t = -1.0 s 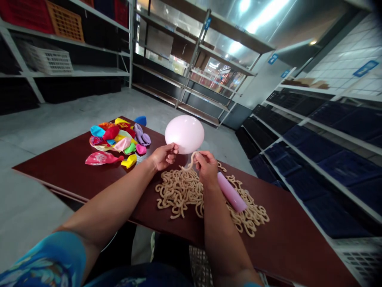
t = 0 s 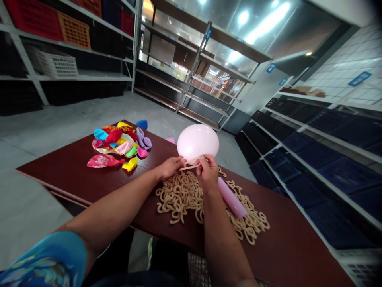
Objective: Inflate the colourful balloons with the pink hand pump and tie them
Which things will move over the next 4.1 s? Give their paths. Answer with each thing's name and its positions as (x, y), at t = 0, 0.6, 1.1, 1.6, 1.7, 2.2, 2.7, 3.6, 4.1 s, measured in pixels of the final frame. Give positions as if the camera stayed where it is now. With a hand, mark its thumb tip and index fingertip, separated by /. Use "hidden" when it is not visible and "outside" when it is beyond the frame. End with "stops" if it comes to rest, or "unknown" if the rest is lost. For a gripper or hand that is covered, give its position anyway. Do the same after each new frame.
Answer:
pale pink balloon: (198, 143) (211, 150) (177, 129) (216, 144) (214, 146) (187, 137) (191, 136) (193, 138) (190, 139)
beige balloon tie: (190, 167) hidden hidden hidden hidden (180, 161) (184, 159) stops
left hand: (186, 162)/(186, 167) (186, 160)/(182, 166) (180, 152)/(175, 157) (185, 158)/(178, 162) (184, 155)/(178, 160) (179, 152)/(180, 158) (185, 158)/(187, 162) stops
right hand: (202, 157)/(202, 159) (175, 136)/(174, 129) (189, 159)/(186, 165) (182, 161)/(178, 156) (183, 161)/(180, 159) (184, 165)/(181, 162) (187, 161)/(187, 160) stops

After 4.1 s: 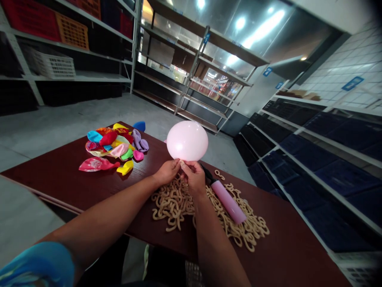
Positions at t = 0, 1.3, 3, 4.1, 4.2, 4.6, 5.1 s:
pale pink balloon: (187, 141) (188, 139) (179, 146) (197, 139) (199, 139) (190, 149) hidden
lavender balloon: (144, 145) (144, 145) (144, 145) (144, 145) (144, 145) (161, 150) (184, 156)
beige balloon tie: (181, 163) (181, 164) (186, 168) hidden hidden hidden hidden
left hand: (183, 162)/(185, 168) (183, 162)/(186, 166) (190, 171)/(184, 177) unknown

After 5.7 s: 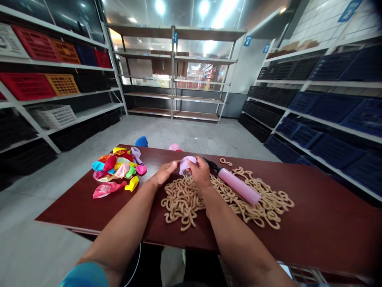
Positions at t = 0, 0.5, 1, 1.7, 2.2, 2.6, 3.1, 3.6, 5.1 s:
lavender balloon: (187, 163) (177, 160) (160, 160) (159, 159) (156, 161) (150, 163) (148, 167) (147, 153) (111, 112)
pink hand pump: (235, 184) (235, 184) (228, 179) (197, 182) (190, 177) (186, 174) (186, 173) (194, 167) (198, 165)
left hand: (178, 164)/(184, 166) (177, 163)/(179, 164) (166, 157)/(169, 155) (163, 156)/(166, 154) (165, 155)/(164, 154) (153, 152)/(161, 154) (154, 152)/(157, 163) (155, 137)/(162, 148) (142, 109)/(143, 126)
right hand: (189, 160)/(188, 160) (190, 159)/(194, 151) (229, 186)/(234, 177) (205, 190)/(204, 177) (197, 184)/(197, 172) (192, 180)/(192, 168) (191, 182)/(191, 167) (200, 176)/(203, 167) (201, 175)/(206, 169)

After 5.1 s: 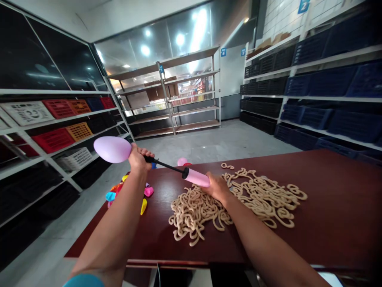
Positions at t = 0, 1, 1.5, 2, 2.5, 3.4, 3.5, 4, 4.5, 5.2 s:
lavender balloon: (113, 149) (117, 145) (138, 151) (118, 147) (132, 152) (137, 153) (124, 149) (116, 146) (113, 145) (134, 155)
left hand: (135, 141)/(139, 154) (142, 139)/(145, 151) (160, 148)/(162, 159) (144, 143)/(148, 153) (158, 148)/(161, 160) (163, 150)/(166, 162) (155, 146)/(157, 158) (151, 145)/(153, 157) (151, 144)/(152, 156) (164, 154)/(167, 165)

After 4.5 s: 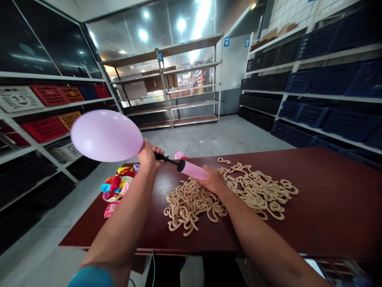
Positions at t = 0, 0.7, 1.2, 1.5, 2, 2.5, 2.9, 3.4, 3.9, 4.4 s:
lavender balloon: (107, 136) (130, 147) (69, 126) (109, 140) (89, 134) (109, 140) (103, 133) (102, 133) (97, 134) (107, 135)
left hand: (147, 136)/(148, 148) (161, 146)/(163, 158) (128, 131)/(130, 144) (150, 141)/(153, 154) (142, 134)/(145, 148) (151, 142)/(154, 154) (150, 138)/(152, 151) (151, 137)/(154, 151) (148, 138)/(150, 150) (153, 141)/(156, 154)

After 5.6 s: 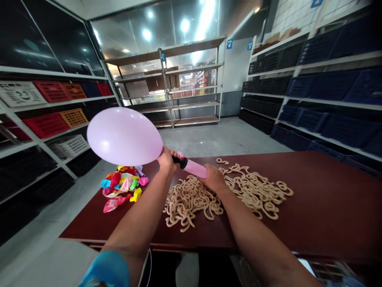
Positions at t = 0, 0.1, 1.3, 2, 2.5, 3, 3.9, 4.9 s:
lavender balloon: (125, 136) (120, 132) (128, 157) (143, 149) (163, 149) (186, 149) (161, 149) (185, 158)
pink hand pump: (193, 167) (192, 167) (192, 172) (248, 191) (235, 188) stops
left hand: (165, 142)/(168, 152) (161, 139)/(163, 149) (165, 155)/(168, 162) (167, 166)/(167, 171) unknown
right hand: (199, 177)/(203, 169) (199, 176)/(203, 168) (191, 177)/(195, 159) (219, 174)/(220, 169) (189, 177)/(188, 175) (174, 170)/(174, 168) (176, 189)/(173, 189) (182, 166)/(178, 165)

